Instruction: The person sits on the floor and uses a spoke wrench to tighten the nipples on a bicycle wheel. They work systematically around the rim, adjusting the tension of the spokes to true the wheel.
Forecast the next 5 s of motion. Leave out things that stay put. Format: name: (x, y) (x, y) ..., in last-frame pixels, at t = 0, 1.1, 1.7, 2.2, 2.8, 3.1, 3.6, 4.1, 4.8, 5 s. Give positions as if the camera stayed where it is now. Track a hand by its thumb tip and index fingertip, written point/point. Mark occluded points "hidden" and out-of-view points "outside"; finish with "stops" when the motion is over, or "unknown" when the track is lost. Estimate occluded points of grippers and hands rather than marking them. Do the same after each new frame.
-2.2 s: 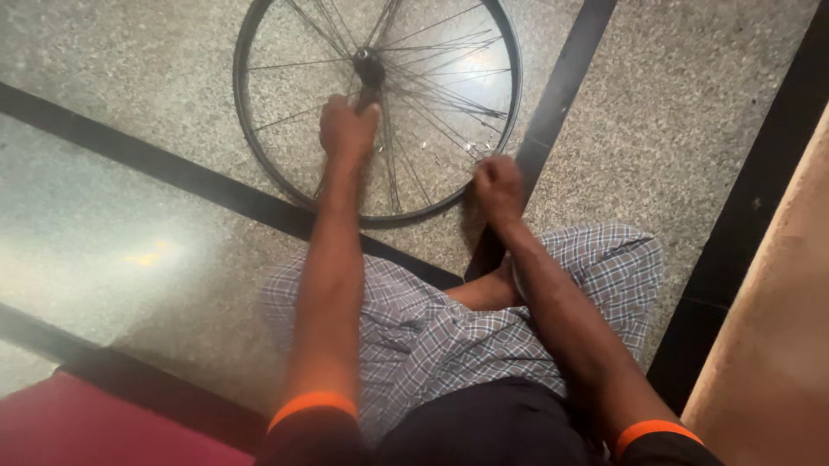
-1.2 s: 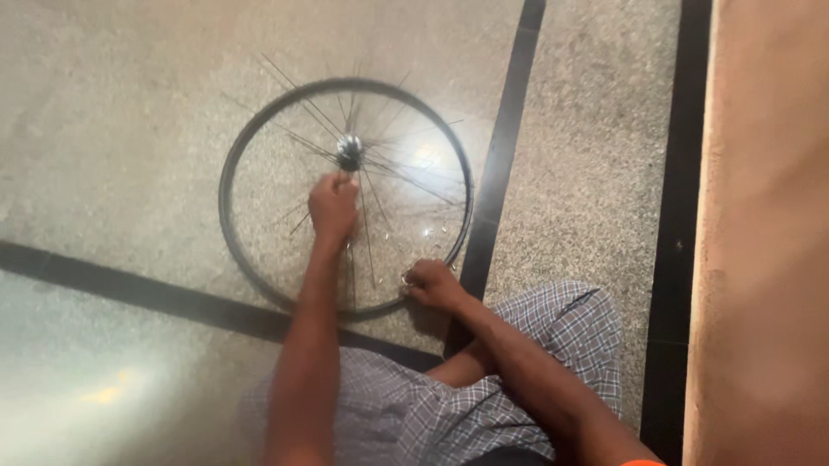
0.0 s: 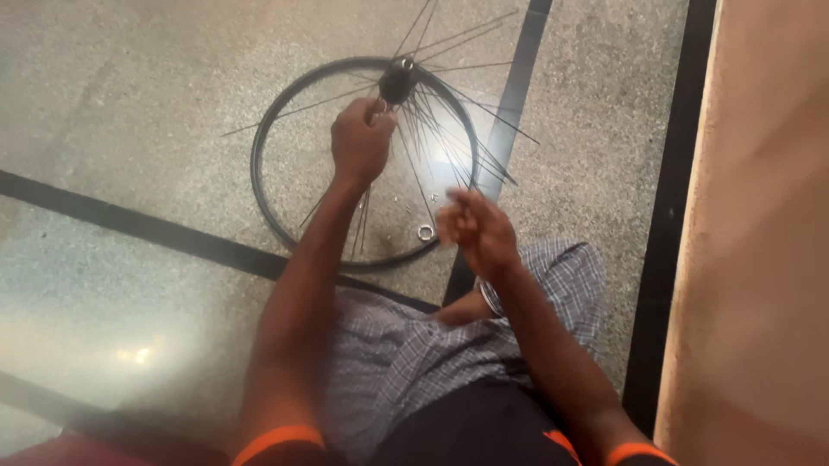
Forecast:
black bicycle hub with spokes: (396, 83) (421, 144) (397, 142) (393, 158) (403, 151) (415, 175) (432, 171) (442, 165) (425, 169) (429, 163)
left hand: (391, 115)/(382, 106) (377, 152)/(381, 141) (381, 130)/(380, 148) (374, 115)/(377, 116) (365, 113)/(390, 106) (377, 100)/(405, 80) (360, 100)/(385, 107) (416, 127)/(425, 118) (445, 182)/(427, 163) (442, 164)/(429, 148)
right hand: (475, 192)/(447, 191) (463, 113)/(449, 125) (431, 111)/(407, 126) (413, 125)/(406, 137) (397, 151)/(402, 128) (419, 130)/(411, 125) (497, 89)/(474, 91) (499, 91)/(471, 90) (427, 125)/(453, 80) (435, 127)/(450, 124)

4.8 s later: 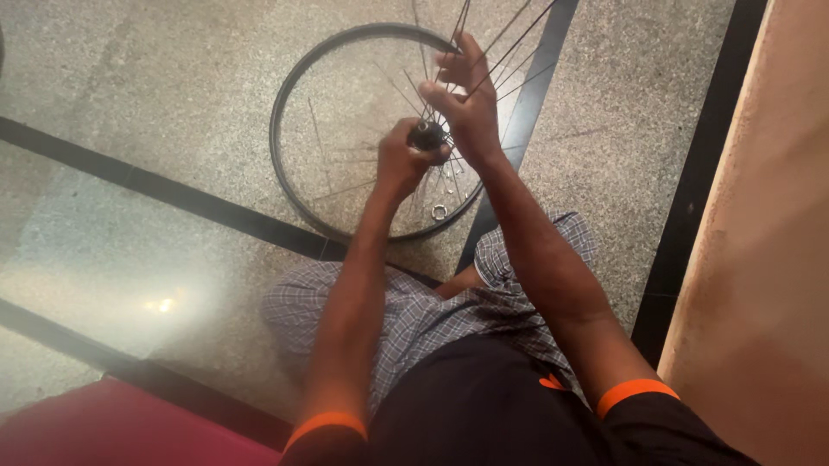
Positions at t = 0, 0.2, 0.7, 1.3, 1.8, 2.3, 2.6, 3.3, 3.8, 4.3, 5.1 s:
black bicycle hub with spokes: (427, 136) (431, 129) (440, 138) (435, 138) (426, 129) (423, 119) (398, 92) (402, 98) (403, 104) (402, 98) (396, 100)
left hand: (447, 150)/(429, 129) (445, 131)/(432, 114) (453, 151)/(441, 121) (452, 152)/(439, 114) (447, 138)/(430, 97) (442, 138)/(425, 92) (419, 109)/(394, 69) (413, 119)/(399, 83) (415, 119)/(400, 97) (368, 100)/(406, 86) (365, 104)/(403, 84)
right hand: (428, 86)/(457, 39) (437, 91)/(453, 88) (459, 74)/(453, 81) (430, 96)/(438, 98) (427, 100)/(430, 97) (418, 76)/(411, 54) (419, 81)/(423, 80) (421, 57)/(419, 28) (414, 66)/(404, 65) (406, 45)/(406, 17) (402, 64)/(399, 64)

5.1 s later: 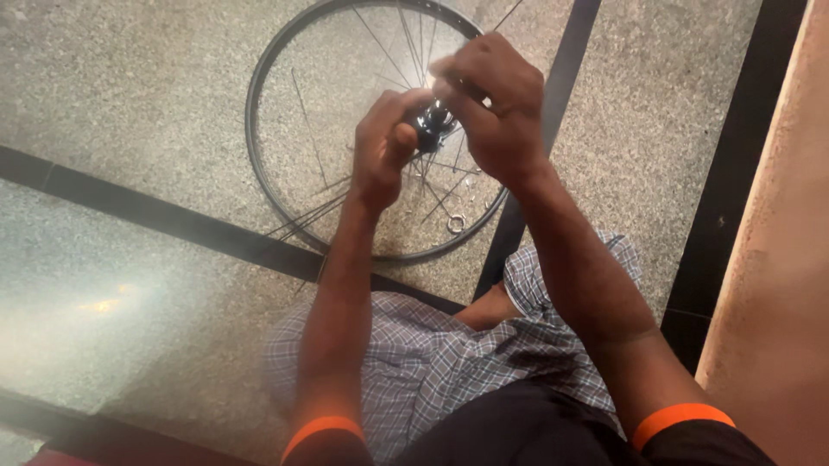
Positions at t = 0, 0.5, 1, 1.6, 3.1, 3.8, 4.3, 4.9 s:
black bicycle hub with spokes: (431, 123) (429, 112) (432, 117) (424, 120) (420, 129) (417, 137) (404, 139) (377, 130)
left hand: (400, 129)/(433, 98) (402, 128)/(428, 97) (408, 129)/(427, 89) (409, 120)/(421, 89) (412, 93)/(413, 88) (409, 99)/(411, 106) (387, 97)/(397, 109) (341, 85)/(355, 92)
right hand: (443, 81)/(441, 81) (439, 90)/(446, 92) (440, 70)/(441, 65) (448, 104)/(453, 86) (453, 87)/(441, 80) (431, 130)/(416, 141) (437, 115)/(442, 114) (521, 108)/(517, 113)

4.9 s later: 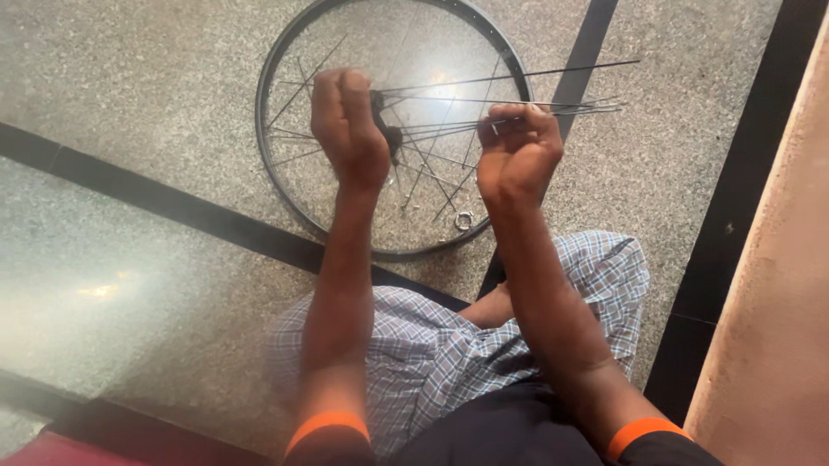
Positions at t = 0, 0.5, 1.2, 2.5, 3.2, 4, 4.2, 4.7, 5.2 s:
black bicycle hub with spokes: (385, 126) (400, 135) (410, 131) (421, 139) (411, 129) (414, 138) (410, 131) (411, 139) (393, 124)
left hand: (351, 78)/(364, 85) (384, 88)/(391, 104) (398, 92)/(411, 105) (413, 99)/(428, 110) (396, 84)/(412, 93) (409, 97)/(419, 108) (400, 87)/(415, 102) (401, 96)/(416, 111) (370, 81)/(390, 93)
right hand: (532, 108)/(528, 113) (521, 105)/(519, 97) (461, 106)/(450, 113) (457, 104)/(443, 117) (438, 92)/(438, 62) (420, 89)/(442, 22) (460, 76)/(461, 52) (412, 123)/(415, 141) (461, 86)/(453, 81)

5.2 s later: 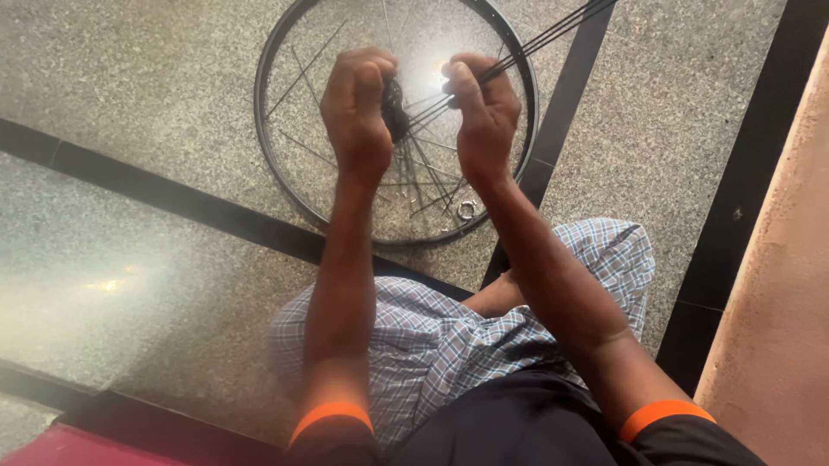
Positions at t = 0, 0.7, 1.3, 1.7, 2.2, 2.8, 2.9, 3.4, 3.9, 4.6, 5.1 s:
black bicycle hub with spokes: (392, 110) (413, 123) (419, 126) (407, 105) (422, 125) (410, 113) (410, 116) (417, 118) (411, 119) (396, 112) (400, 109)
left hand: (368, 66)/(389, 78) (390, 73)/(414, 91) (393, 75)/(418, 92) (378, 69)/(404, 82) (394, 82)/(420, 96) (386, 72)/(404, 90) (384, 74)/(404, 90) (405, 77)/(420, 96) (413, 81)/(414, 96) (377, 76)/(384, 88) (380, 72)/(384, 80)
right hand: (461, 69)/(453, 64) (408, 19)/(414, 20) (408, 25)/(401, 17) (482, 42)/(475, 13) (436, 74)/(428, 48) (430, 101)/(425, 100) (433, 103)/(431, 89) (449, 97)/(449, 78) (441, 161)/(438, 157) (421, 148)/(411, 150) (421, 145)/(405, 141)

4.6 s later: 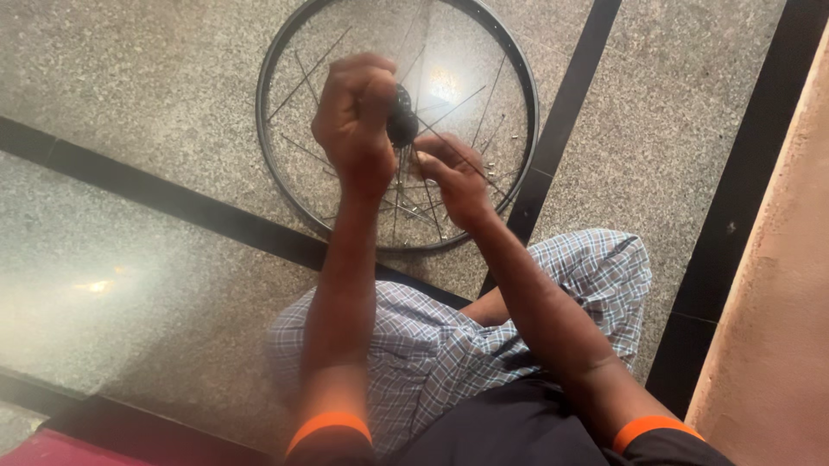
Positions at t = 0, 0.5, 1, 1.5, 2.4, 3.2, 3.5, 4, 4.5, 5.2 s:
black bicycle hub with spokes: (400, 118) (404, 115) (416, 121) (422, 121) (473, 173) (434, 157) (410, 156) (403, 135) (403, 135) (394, 113)
left hand: (382, 82)/(389, 93) (385, 78)/(389, 86) (410, 89)/(414, 103) (418, 91)/(420, 96) (482, 215)/(476, 210) (429, 119)/(408, 97) (392, 114)/(386, 99) (429, 141)/(399, 99) (430, 148)/(398, 103) (404, 120)/(372, 77)
right hand: (423, 153)/(413, 154) (423, 150)/(408, 145) (411, 168)/(408, 171) (447, 208)/(445, 199) (460, 116)/(442, 123) (421, 166)/(409, 145) (435, 103)/(414, 125) (464, 87)/(431, 104) (416, 95)/(410, 74) (417, 105)/(410, 62)

